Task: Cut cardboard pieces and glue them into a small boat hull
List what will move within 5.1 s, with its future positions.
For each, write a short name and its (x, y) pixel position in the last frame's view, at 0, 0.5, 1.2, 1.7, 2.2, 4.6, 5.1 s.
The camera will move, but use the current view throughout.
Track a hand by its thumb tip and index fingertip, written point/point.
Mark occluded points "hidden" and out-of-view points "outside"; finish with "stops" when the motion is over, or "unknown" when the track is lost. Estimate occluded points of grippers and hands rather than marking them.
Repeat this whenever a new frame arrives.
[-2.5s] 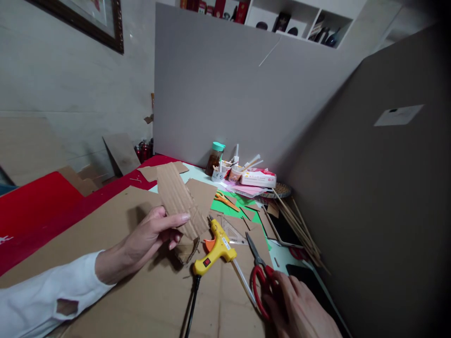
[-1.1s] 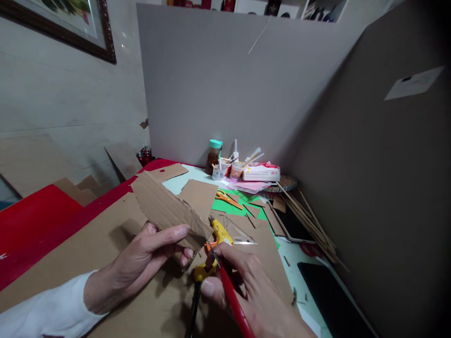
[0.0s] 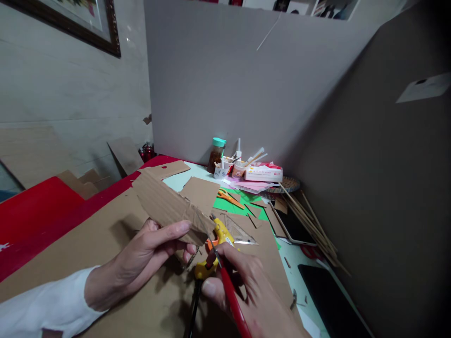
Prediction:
tapered brown cardboard piece: (172, 208) (171, 211) (171, 221) (175, 229) (179, 237) (193, 281) (193, 271)
red-handled scissors: (225, 277) (224, 272) (230, 280) (230, 285) (229, 289) hidden (264, 334)
left hand: (193, 225)/(190, 228) (193, 227)/(192, 233) (195, 232)/(201, 242) (196, 242)/(196, 274) (199, 251)/(195, 274) (206, 261)/(205, 256) (203, 254)/(203, 243)
right hand: (199, 280)/(208, 270) (206, 272)/(217, 288) (204, 282)/(224, 298) (198, 278)/(224, 301) (195, 286)/(210, 254) unknown

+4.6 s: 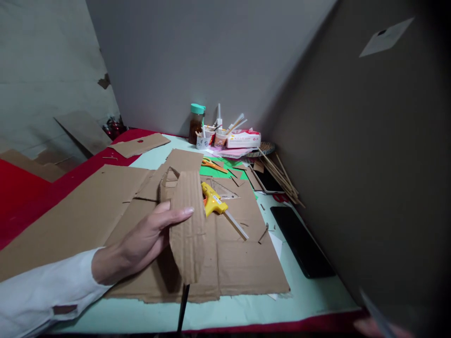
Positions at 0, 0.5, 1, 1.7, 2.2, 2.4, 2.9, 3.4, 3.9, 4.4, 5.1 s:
tapered brown cardboard piece: (188, 226) (187, 221) (184, 213) (186, 208) (188, 211) (188, 213) (187, 219) (192, 230) (195, 238) (197, 241) (199, 251)
red-handled scissors: hidden (245, 246) (213, 228) (218, 228) (220, 233) (220, 234) (218, 234) (219, 240) stops
left hand: (198, 209)/(196, 208) (194, 206)/(193, 200) (191, 201)/(197, 188) (195, 205)/(201, 194) (197, 211)/(206, 196) (198, 211)/(207, 198) (191, 200)/(197, 188) (197, 210)/(208, 197) (204, 220)/(214, 212) (209, 224)/(218, 217) (211, 230)/(218, 225)

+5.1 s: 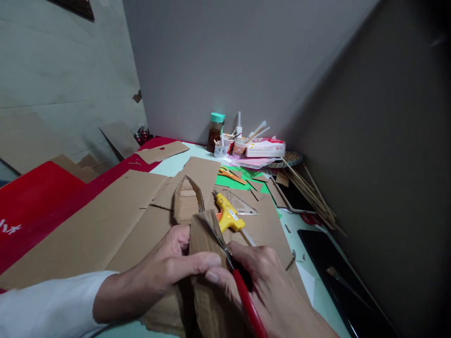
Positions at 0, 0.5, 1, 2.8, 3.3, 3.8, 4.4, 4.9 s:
tapered brown cardboard piece: (210, 282) (210, 291) (212, 295) (173, 290) (210, 267) (207, 254) (208, 264) (210, 270)
red-handled scissors: (235, 273) (232, 272) (232, 270) outside (236, 268) (235, 262) (233, 264) (235, 267)
left hand: (225, 257)/(234, 250) (225, 264)/(226, 262) (227, 272)/(228, 268) (205, 222)/(209, 227) (216, 209)/(229, 200) (216, 207)/(222, 205) (211, 213)/(222, 206) (214, 223)/(225, 214)
right hand: (204, 271)/(233, 287) (202, 269)/(223, 282) (208, 262)/(215, 273) outside/(298, 301) (201, 287)/(213, 243) (203, 285)/(214, 251) (213, 269)/(223, 273) (209, 272)/(227, 279)

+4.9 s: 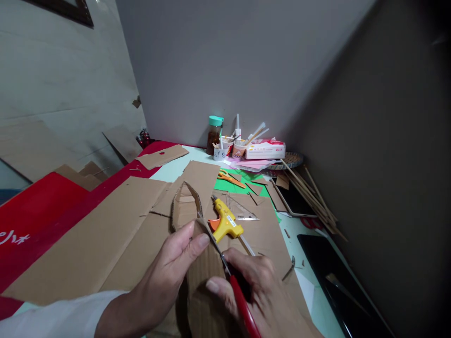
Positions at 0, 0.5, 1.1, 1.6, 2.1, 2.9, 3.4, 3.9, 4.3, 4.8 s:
tapered brown cardboard piece: (204, 282) (203, 287) (207, 304) outside outside (171, 326) (227, 190) (185, 193) (165, 183) (180, 191)
red-handled scissors: (230, 278) (230, 281) (234, 287) outside outside (263, 250) (299, 219) (262, 244) (260, 265) (247, 267)
left hand: (210, 234)/(221, 224) (212, 245)/(222, 236) (223, 255)/(229, 260) (245, 308)/(242, 319) outside (250, 322)/(254, 246) (226, 213)/(226, 213) (212, 207)/(201, 217) (200, 195)/(205, 193) (213, 209)/(218, 191)
right hand: (204, 283)/(222, 290) (206, 285)/(223, 294) (203, 285)/(218, 292) outside outside/(253, 331) (228, 261)/(238, 258) (278, 195)/(276, 208) (232, 236)/(234, 241) (222, 270)/(222, 238) (210, 278)/(216, 237)

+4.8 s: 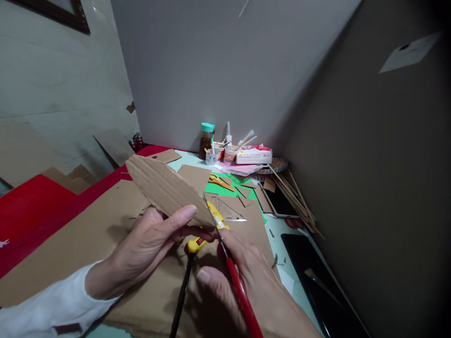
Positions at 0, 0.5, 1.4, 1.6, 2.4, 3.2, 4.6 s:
tapered brown cardboard piece: (169, 192) (168, 192) (170, 203) (171, 204) (177, 202) (177, 194) (187, 211)
red-handled scissors: (229, 261) (227, 258) (228, 265) (226, 263) (289, 304) (256, 227) (256, 227)
left hand: (199, 207)/(205, 192) (198, 206)/(204, 190) (202, 218)/(205, 215) (202, 219)/(206, 213) (198, 225)/(201, 221) (195, 216)/(191, 208) (194, 215)/(194, 214)
right hand: (195, 272)/(204, 237) (200, 266)/(204, 251) (204, 257)/(201, 258) (203, 259)/(206, 265) (282, 302)/(279, 281) (239, 265)/(231, 248) (261, 315)/(254, 324)

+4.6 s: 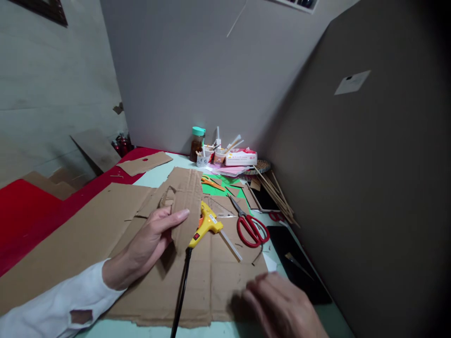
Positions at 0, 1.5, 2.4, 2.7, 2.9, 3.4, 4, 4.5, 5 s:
tapered brown cardboard piece: (186, 208) (180, 222) (190, 236) (187, 241) (187, 242) (191, 250) (195, 262) (198, 271) (200, 281)
red-handled scissors: (245, 221) (207, 251) (211, 251) (211, 255) (209, 252) (212, 258) (215, 265) stops
left hand: (193, 212)/(193, 211) (180, 195)/(184, 179) (192, 214)/(195, 195) (190, 214)/(195, 198) (193, 214)/(192, 195) (197, 225)/(199, 210) (207, 238)/(210, 232) (209, 246)/(212, 243) (211, 251)/(215, 251)
right hand: (251, 292)/(246, 302) (196, 261)/(199, 239) (202, 252)/(200, 251) (201, 255)/(202, 263) (198, 258)/(200, 257) (198, 261)/(205, 268) (190, 268)/(201, 264) (191, 271)/(209, 269) (194, 263)/(203, 262)

